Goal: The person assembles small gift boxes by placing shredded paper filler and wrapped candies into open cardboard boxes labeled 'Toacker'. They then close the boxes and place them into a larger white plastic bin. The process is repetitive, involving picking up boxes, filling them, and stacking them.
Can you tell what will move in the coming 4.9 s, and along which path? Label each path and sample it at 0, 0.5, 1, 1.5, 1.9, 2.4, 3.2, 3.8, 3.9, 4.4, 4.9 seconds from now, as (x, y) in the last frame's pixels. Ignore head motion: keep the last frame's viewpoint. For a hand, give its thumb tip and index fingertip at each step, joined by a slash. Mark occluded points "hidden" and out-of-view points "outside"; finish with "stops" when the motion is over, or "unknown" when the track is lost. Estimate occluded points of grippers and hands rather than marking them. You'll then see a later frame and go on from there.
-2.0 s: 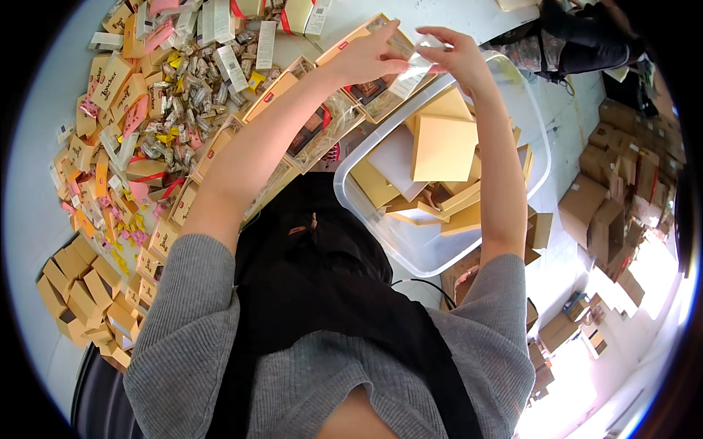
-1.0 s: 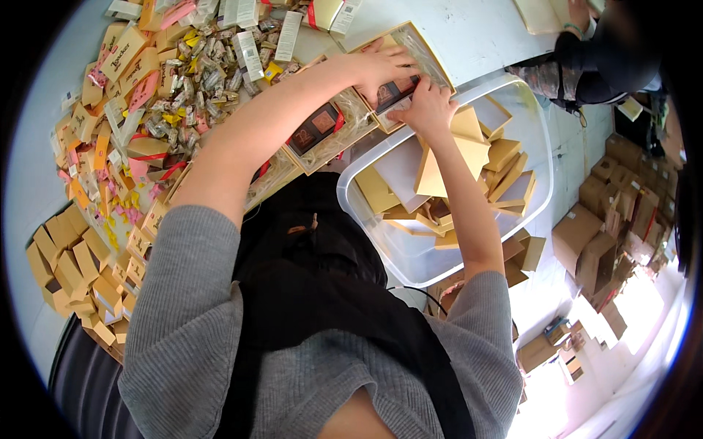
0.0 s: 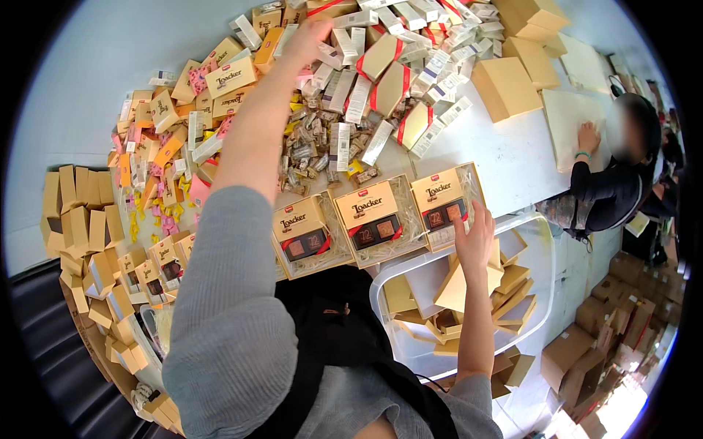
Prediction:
slim white carton with purple band: (341, 146) (341, 146) (341, 146) (341, 146) (341, 146) (341, 146) (341, 146) (392, 198) (401, 221) (389, 243) (379, 251)
pink patterned snack packet: hidden (442, 100) (473, 179) stops
pink patterned snack packet: (301, 73) (301, 73) (301, 73) (301, 73) (296, 74) (415, 187) (407, 187) (403, 192) stops
left hand: (316, 46)/(330, 18) (422, 109)/(421, 90) (434, 205)/(436, 182) (430, 176)/(430, 167) (285, 68)/(281, 74) (383, 163)/(378, 137) (360, 170)/(343, 157) (382, 192)/(375, 177) (378, 197)/(377, 188) (389, 221)/(404, 214) (391, 217)/(403, 215)
right hand: (459, 219)/(476, 201) (478, 165)/(478, 147) (480, 189)/(486, 180) (473, 189)/(476, 183) (473, 188)/(481, 177) (418, 192)/(428, 173) (405, 197)/(412, 199) (406, 202)/(410, 187) (429, 218)/(425, 209) (409, 229)/(408, 225) (388, 243)/(405, 224)

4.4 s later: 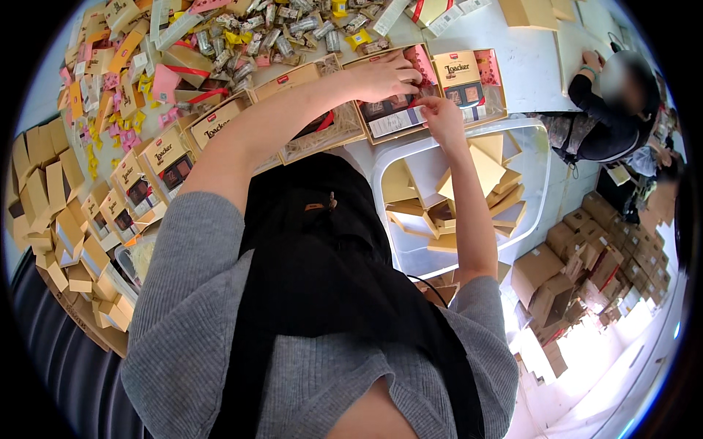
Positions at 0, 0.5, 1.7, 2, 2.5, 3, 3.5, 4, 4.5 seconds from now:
slim white carton with purple band: (398, 121) (385, 130) (387, 124) stops
slim white carton with purple band: (391, 14) (391, 14) (328, 50) (318, 143) (317, 142) (319, 141) (311, 141) stops
slim white carton with purple band: hidden hidden hidden hidden hidden hidden (173, 87) (188, 135) (186, 152)
left hand: (398, 98)/(415, 92) (400, 94)/(413, 92) (323, 65)/(298, 17) (309, 109)/(338, 103) (313, 103)/(337, 103) (207, 21)/(205, 13) (174, 83)/(168, 74) (200, 111)/(197, 83) (197, 124)/(215, 106)
right hand: (421, 108)/(418, 104) (395, 122)/(415, 102) (362, 70)/(356, 55) (346, 133)/(340, 124) (332, 132)/(343, 112) (330, 136)/(350, 117) (225, 101)/(239, 72) (229, 136)/(235, 114) (214, 140)/(232, 113)

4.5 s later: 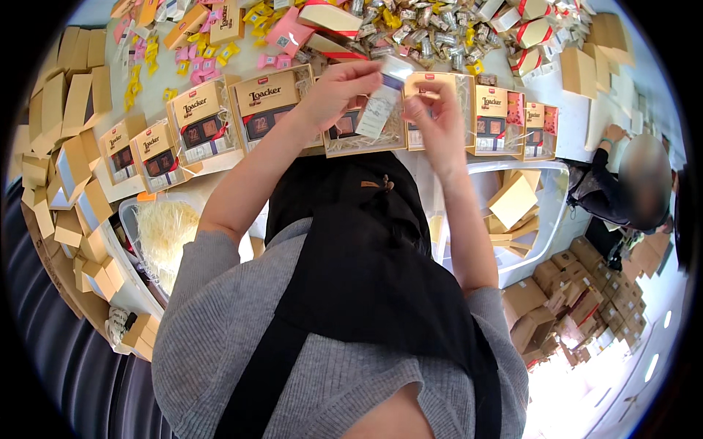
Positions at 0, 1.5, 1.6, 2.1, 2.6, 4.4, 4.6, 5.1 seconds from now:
slim white carton with purple band: (383, 98) (348, 144) (354, 142) stops
pink patterned snack packet: (289, 32) (289, 32) (289, 32) (289, 32) (289, 32) (288, 37) (294, 32) (270, 17)
left hand: (376, 78)/(389, 71) (370, 113)/(389, 107) (390, 65)/(397, 54) (405, 43)/(409, 25) (328, 34)/(343, 14) (283, 42)/(278, 24) (298, 43)/(283, 20) (274, 19)/(263, 5)
right hand: (398, 101)/(413, 86) (363, 141)/(382, 133) (385, 129)/(392, 130) (458, 87)/(457, 84) (460, 84)/(460, 81) (452, 65)/(461, 38) (401, 39)/(413, 37) (427, 15)/(425, 9)

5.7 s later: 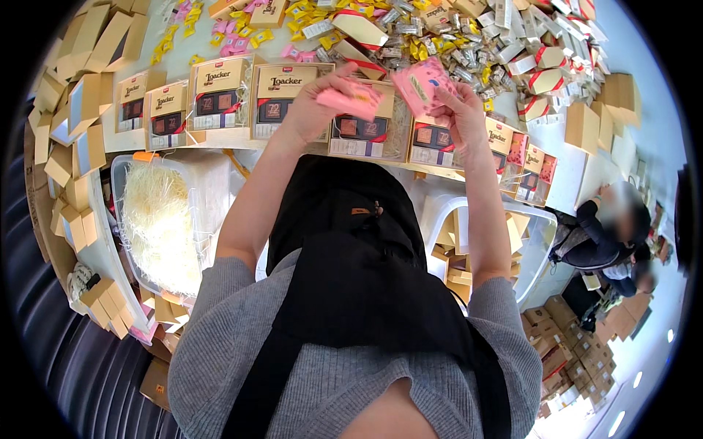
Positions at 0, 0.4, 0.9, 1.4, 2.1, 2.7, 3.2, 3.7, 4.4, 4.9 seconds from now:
pink patterned snack packet: (425, 87) (393, 113) (377, 132) (373, 138) (414, 126) (411, 103) (399, 105) stops
pink patterned snack packet: (350, 99) (355, 148) (346, 165) (355, 176) (348, 160) (327, 117) (308, 94) (325, 88) stops
left hand: (350, 104)/(347, 94) (361, 152)/(362, 142) (339, 152)/(353, 156) (345, 163)/(351, 162) (346, 153)/(356, 148) (315, 121)/(320, 107) (315, 113)/(306, 89) (307, 102)/(309, 79) (296, 88)/(297, 76) outside
right hand: (439, 89)/(437, 81) (390, 133)/(408, 102) (391, 132)/(405, 114) (381, 142)/(389, 133) (416, 127)/(430, 125) (413, 108)/(423, 110) (377, 108)/(392, 91) (343, 88)/(351, 77) (334, 93)/(338, 89) (332, 90)/(335, 87)

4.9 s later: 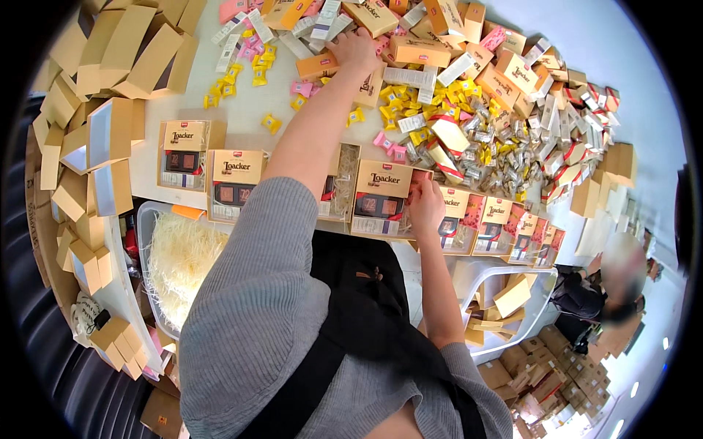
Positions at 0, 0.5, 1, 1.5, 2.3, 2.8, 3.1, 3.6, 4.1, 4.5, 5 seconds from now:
pink patterned snack packet: (379, 46) (357, 106) (336, 166) (336, 189) (348, 162) stops
pink patterned snack packet: hidden hidden hidden hidden hidden outside outside (235, 124) (254, 210) (269, 210) (281, 209)
left hand: (379, 57)/(357, 34) (358, 136)/(326, 94) (313, 180)/(331, 134) (319, 179)/(329, 161) (324, 183)/(328, 160) (354, 4)/outside outside (238, 100)/(239, 94) (251, 196)/(251, 189) (266, 196)/(266, 188) (276, 193)/(276, 185)
right hand: (419, 187)/(422, 185) (358, 127)/(362, 109) (345, 163)/(349, 131) (343, 184)/(356, 146) (345, 177)/(360, 151) (346, 181)/(357, 161) (345, 181)/(354, 165) (344, 179)/(348, 164) (420, 200)/(431, 187) (416, 199)/(424, 185) (454, 209)/(471, 200)

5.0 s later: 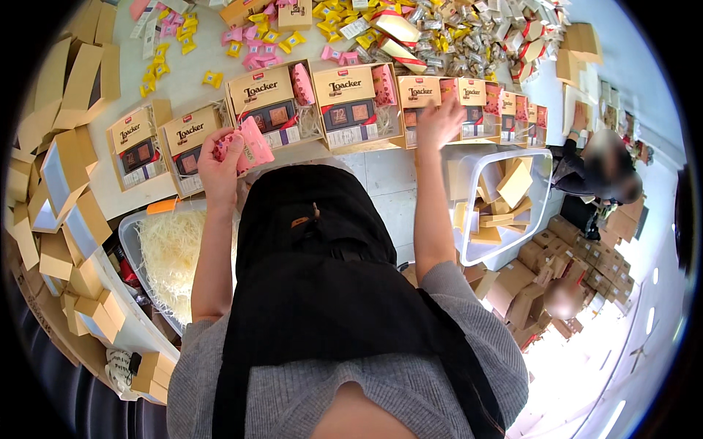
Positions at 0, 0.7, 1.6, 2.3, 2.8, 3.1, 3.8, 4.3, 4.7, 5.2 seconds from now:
pink patterned snack packet: (448, 90) (447, 95) (433, 98) (433, 98) hidden hidden hidden hidden hidden hidden
pink patterned snack packet: (245, 146) (255, 142) (199, 148) (209, 121) stops
pink patterned snack packet: outside outside outside outside outside outside (161, 161) (146, 120) (153, 115) hidden
left hand: (237, 137)/(234, 130) (242, 133)/(240, 127) (206, 148)/(207, 138) (224, 138)/(212, 115) (236, 144)/(232, 119) (230, 151)/(221, 123) (159, 150)/(149, 132) (148, 130)/(137, 115) (149, 135)/(137, 119) (152, 97)/(133, 87)
right hand: (428, 101)/(442, 87) (447, 103)/(450, 98) (245, 137)/(246, 110) (234, 125)/(235, 101) outside outside (166, 136)/(158, 108) (154, 122)/(159, 101) (161, 124)/(162, 106) (320, 67)/(318, 45)

